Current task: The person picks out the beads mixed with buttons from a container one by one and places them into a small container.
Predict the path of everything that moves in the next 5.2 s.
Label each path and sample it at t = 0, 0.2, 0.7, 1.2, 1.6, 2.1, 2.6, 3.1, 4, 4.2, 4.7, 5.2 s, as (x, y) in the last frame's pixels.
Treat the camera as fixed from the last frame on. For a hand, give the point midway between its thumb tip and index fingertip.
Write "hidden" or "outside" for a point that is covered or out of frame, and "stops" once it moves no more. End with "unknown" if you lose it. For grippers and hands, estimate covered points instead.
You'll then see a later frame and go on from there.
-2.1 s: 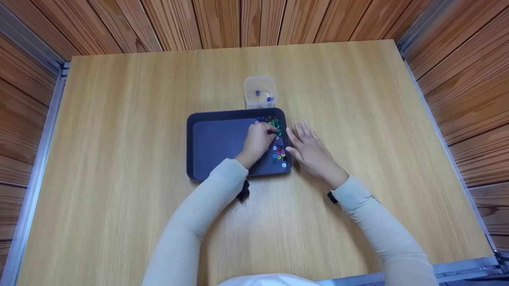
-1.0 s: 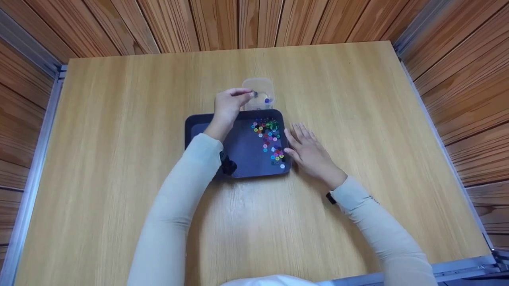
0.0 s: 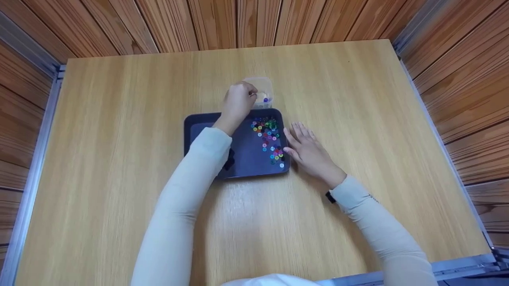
small light blue bead: hidden hidden hidden hidden hidden (277, 134) (273, 126) (258, 103) hidden hidden hidden (266, 100)
left hand: (260, 95) (261, 97) (270, 112) (276, 126) (281, 133) (282, 136) (275, 124) (258, 102) (256, 89) (257, 91) (269, 99) (275, 117)

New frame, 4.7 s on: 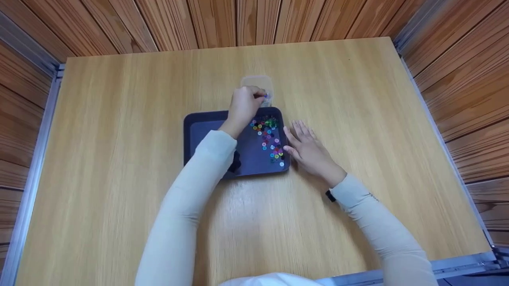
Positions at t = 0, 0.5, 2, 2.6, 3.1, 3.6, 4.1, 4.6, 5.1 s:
small olive green bead: hidden hidden (274, 125) (263, 102) (253, 85) hidden hidden hidden (256, 92)
left hand: (269, 97) (275, 115) (278, 126) (265, 103) (255, 86) (256, 89) (258, 92) (266, 98) (278, 111)

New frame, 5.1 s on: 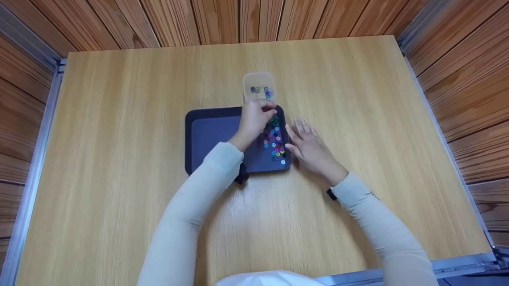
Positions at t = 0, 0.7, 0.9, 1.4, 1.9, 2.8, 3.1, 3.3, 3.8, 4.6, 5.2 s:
small green bead: hidden hidden hidden (280, 126) (277, 118) (260, 89) (258, 91) stops
left hand: (280, 109) (282, 121) (282, 122) (283, 127) (280, 116) (261, 88) (258, 87) (259, 90) (261, 93) (272, 114) (274, 122)

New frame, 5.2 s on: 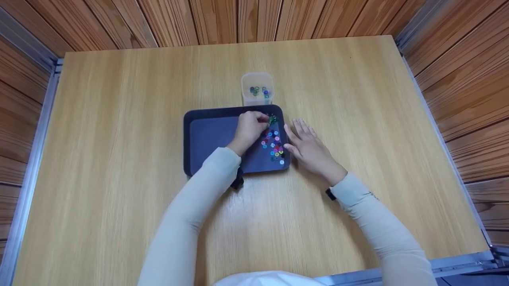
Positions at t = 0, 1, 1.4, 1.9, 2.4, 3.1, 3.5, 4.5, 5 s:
small yellow-green bead: hidden (278, 125) (277, 120) (269, 101) (260, 86) hidden hidden (254, 96) (254, 96)
left hand: (273, 122) (282, 125) (280, 120) (269, 100) (263, 85) (260, 82) (271, 90) (276, 116) (277, 120)

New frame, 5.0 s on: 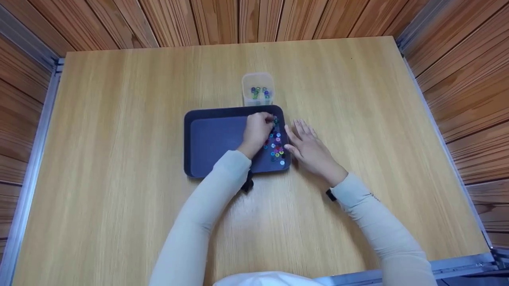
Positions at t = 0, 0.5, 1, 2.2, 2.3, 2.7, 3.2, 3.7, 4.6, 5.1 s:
small green bead: (274, 120) (275, 121) (269, 114) (262, 82) (261, 83) hidden hidden hidden (249, 90) (249, 90)
left hand: (278, 121) (279, 122) (270, 114) (265, 82) (265, 83) (265, 88) (269, 88) (275, 94) (279, 114) (280, 120)

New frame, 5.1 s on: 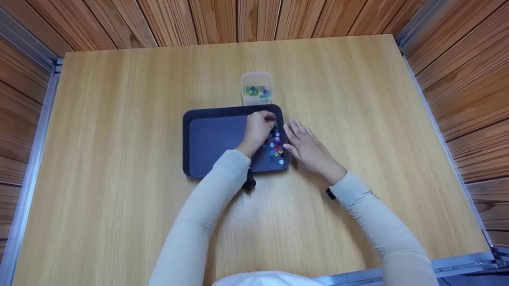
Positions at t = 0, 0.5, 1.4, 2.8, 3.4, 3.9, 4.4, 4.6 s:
small green bead: hidden (277, 123) (267, 110) hidden hidden (259, 92) stops
left hand: (279, 119) (281, 124) (267, 109) (256, 88) (264, 90) (266, 108) (262, 115) (262, 118)

